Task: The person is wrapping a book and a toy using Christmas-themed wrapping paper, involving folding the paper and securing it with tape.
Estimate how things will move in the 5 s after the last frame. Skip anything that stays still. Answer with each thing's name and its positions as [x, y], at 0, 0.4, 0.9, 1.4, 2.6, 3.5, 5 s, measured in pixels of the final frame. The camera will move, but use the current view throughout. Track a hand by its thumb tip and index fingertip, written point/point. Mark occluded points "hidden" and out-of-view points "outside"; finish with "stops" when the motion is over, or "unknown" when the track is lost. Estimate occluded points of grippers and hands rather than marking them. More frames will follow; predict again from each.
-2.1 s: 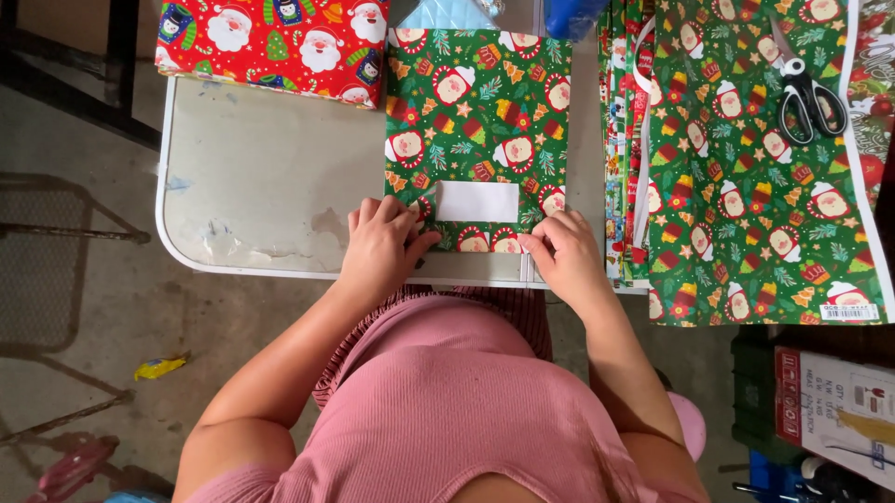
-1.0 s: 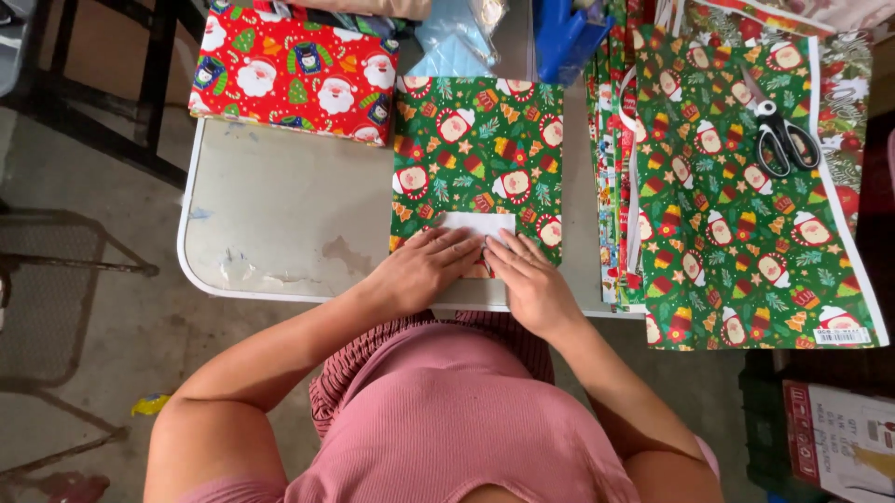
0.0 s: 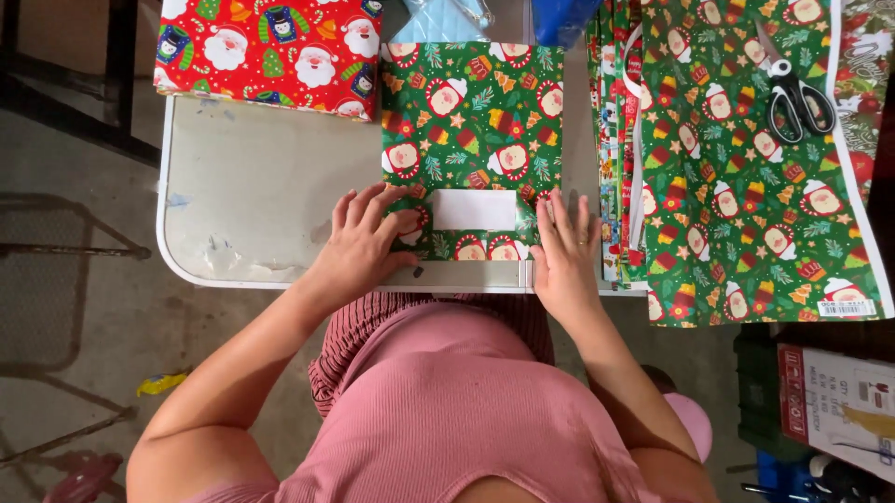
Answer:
left hand: [417, 266]/[414, 215] [410, 262]/[411, 210] [435, 231]/[438, 195] [432, 223]/[439, 203] [432, 226]/[437, 217] [433, 226]/[432, 216] [412, 232]/[435, 216]
right hand: [536, 245]/[539, 202] [538, 247]/[537, 201] [505, 235]/[518, 185] [514, 217]/[510, 211] [516, 214]/[506, 220] [520, 212]/[508, 221] [535, 233]/[517, 226]

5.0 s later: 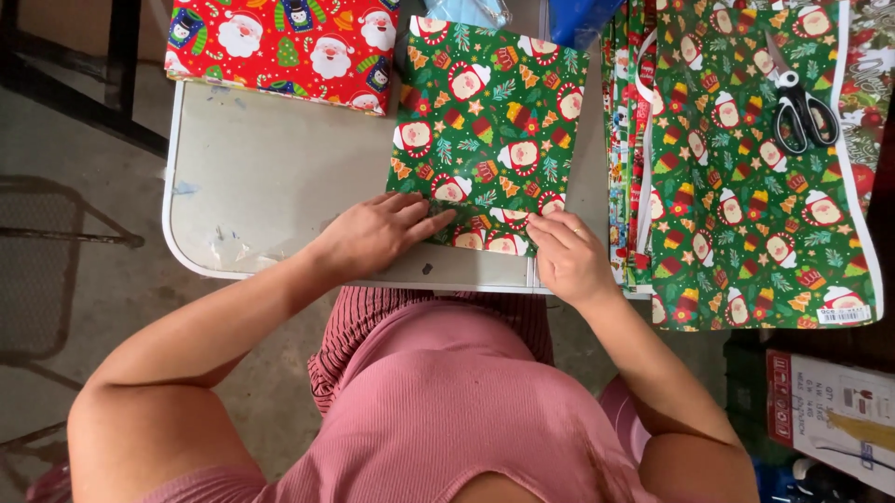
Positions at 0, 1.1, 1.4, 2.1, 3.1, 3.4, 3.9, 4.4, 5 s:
strip of clear tape: hidden hidden [587, 67] [611, 105] [466, 209] [463, 209] [455, 221] [459, 216] [467, 212]
left hand: [420, 232]/[444, 216] [434, 231]/[434, 218] [432, 230]/[434, 217] [432, 231]/[432, 218] [448, 264]/[456, 225] [449, 252]/[458, 213] [448, 225]/[460, 216] [439, 211]/[444, 212] [439, 203]/[436, 205]
right hand: [543, 236]/[525, 228] [619, 80]/[617, 91] [583, 84]/[579, 104] [629, 92]/[622, 95] [496, 204]/[523, 210] [500, 203]/[525, 209] [491, 218]/[509, 224] [499, 211]/[526, 226] [523, 203]/[546, 225]

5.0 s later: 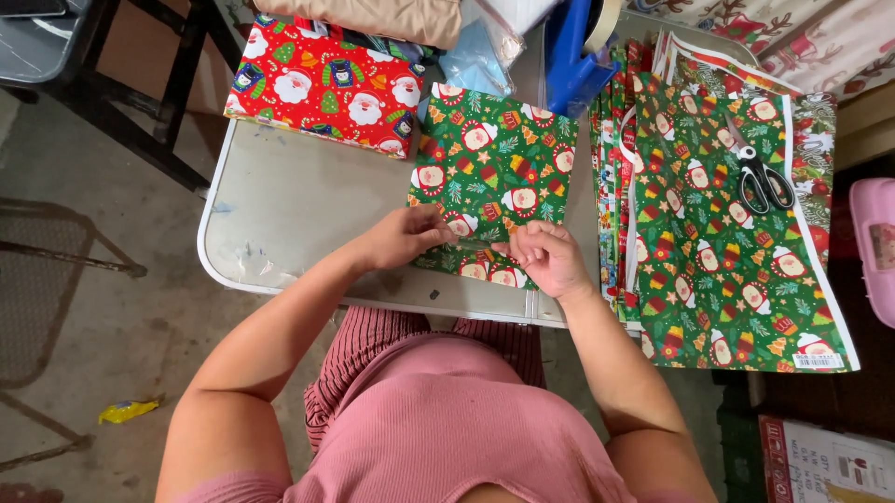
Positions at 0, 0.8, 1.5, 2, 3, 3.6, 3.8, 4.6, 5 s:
left hand: [451, 236]/[447, 239] [450, 242]/[436, 238] [456, 237]/[434, 235] [451, 251]/[432, 242] [444, 255]/[432, 245] [441, 254]/[431, 245] [443, 254]/[431, 243] [445, 255]/[425, 240] [438, 251]/[413, 227]
right hand: [525, 238]/[545, 259] [513, 244]/[531, 265] [509, 238]/[532, 257] [501, 257]/[527, 270] [495, 264]/[520, 270] [517, 272]/[556, 282] [547, 278]/[577, 279] [463, 259]/[479, 245] [462, 259]/[482, 247]

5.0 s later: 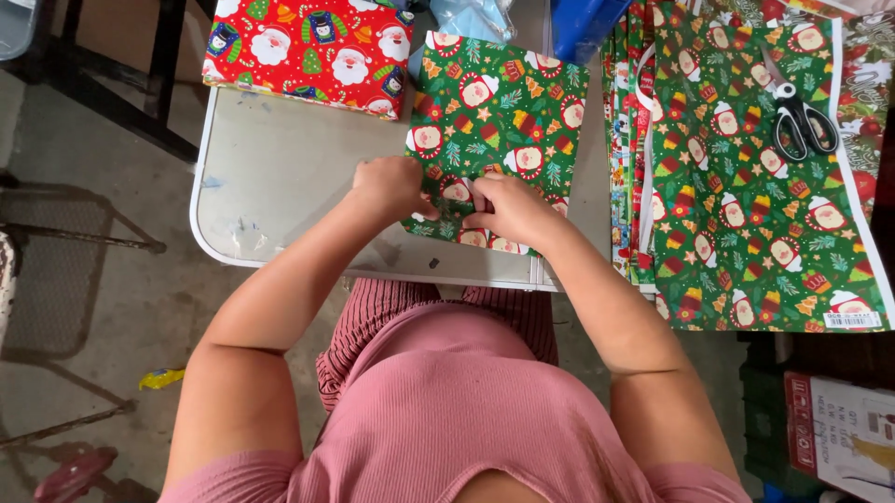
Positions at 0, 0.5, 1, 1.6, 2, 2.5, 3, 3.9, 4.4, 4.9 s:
green Santa wrapping paper bag: [494, 144] [493, 145] [497, 151] [514, 199] [496, 200] [493, 202] [499, 202] [495, 216] [520, 242] [520, 242]
packaged pink toy helicopter: hidden hidden hidden outside outside outside outside outside [712, 114] [762, 198]
left hand: [439, 218]/[413, 195] [458, 302]/[446, 214] [450, 257]/[459, 194] [434, 220]/[437, 219] [390, 213]/[411, 202] [411, 223]/[410, 157] outside outside [793, 166]/[790, 169] [510, 203]/[575, 186]
right hand: [464, 226]/[484, 213] [491, 230]/[511, 224] [536, 252]/[551, 228] [542, 136]/[553, 118] [548, 178]/[576, 145] [556, 163]/[569, 145] [566, 162]/[564, 154] [568, 168]/[562, 154] [699, 197]/[715, 184] [736, 222]/[759, 210]

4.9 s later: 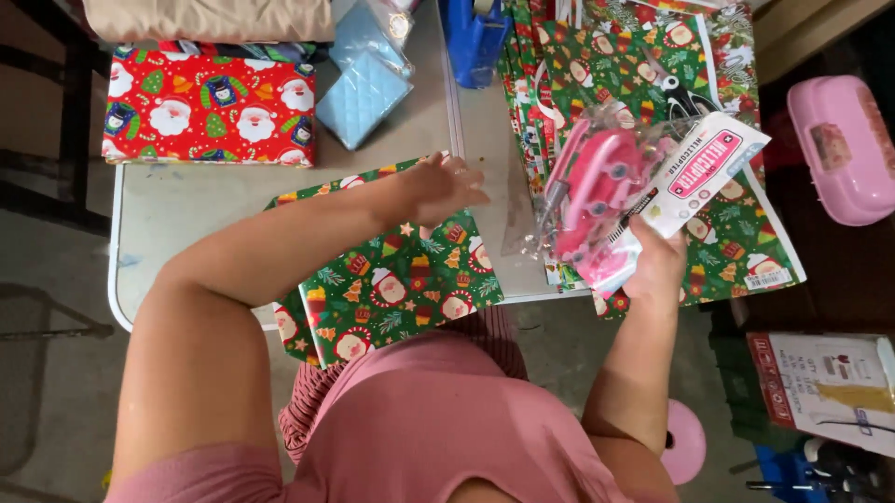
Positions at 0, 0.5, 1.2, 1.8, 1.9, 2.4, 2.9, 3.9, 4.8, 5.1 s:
green Santa wrapping paper bag: [385, 263] [392, 261] [414, 287] [414, 312] [419, 314] [436, 329] [400, 246] [310, 168] [266, 175] [252, 184]
packaged pink toy helicopter: [636, 189] [629, 194] [588, 224] [549, 254] [556, 252] [544, 258] [527, 230] [466, 222] [450, 269] [445, 273]
left hand: [428, 228]/[484, 202] [442, 222]/[466, 207] [468, 241]/[467, 231] [464, 238]/[472, 246] [463, 236]/[469, 244] [483, 261]/[489, 270] [478, 234]/[483, 238] [401, 234]/[405, 214] [386, 208]/[379, 214] [379, 219]/[372, 224]
right hand: [627, 212]/[645, 198] [604, 219]/[628, 204] [553, 265]/[583, 234] [562, 269]/[561, 231] [563, 265]/[560, 228] [534, 273]/[535, 232] [518, 237]/[522, 218] [458, 241]/[469, 223] [477, 274]/[468, 240] [475, 267]/[457, 247]

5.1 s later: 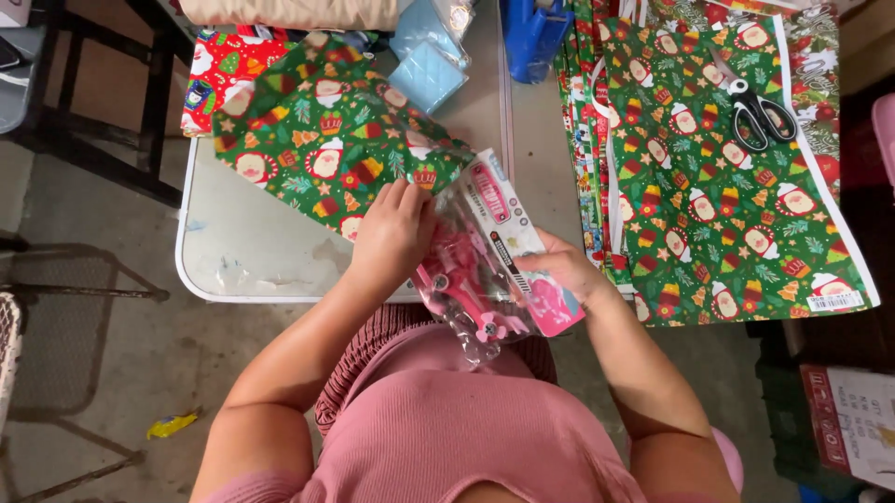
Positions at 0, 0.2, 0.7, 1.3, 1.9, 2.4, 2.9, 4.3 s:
green Santa wrapping paper bag: [336, 137] [338, 143] [353, 149] [370, 152] [408, 148] [457, 191] [474, 192] [472, 271]
packaged pink toy helicopter: [489, 258] [485, 266] [487, 268] [503, 244] [546, 223] [608, 243] [634, 221] [471, 237]
left hand: [429, 201]/[422, 206] [427, 208]/[420, 210] [426, 222]/[419, 227] [468, 257]/[459, 259] [517, 292]/[502, 296] [363, 152]/[354, 124] [387, 170]/[394, 135] [394, 277]/[417, 264]
right hand: [518, 257]/[501, 236] [512, 261]/[495, 243] [585, 281]/[514, 264] [485, 264]/[484, 224] [499, 259]/[496, 223] [517, 261]/[519, 220] [517, 244]/[528, 191] [555, 267]/[542, 264]

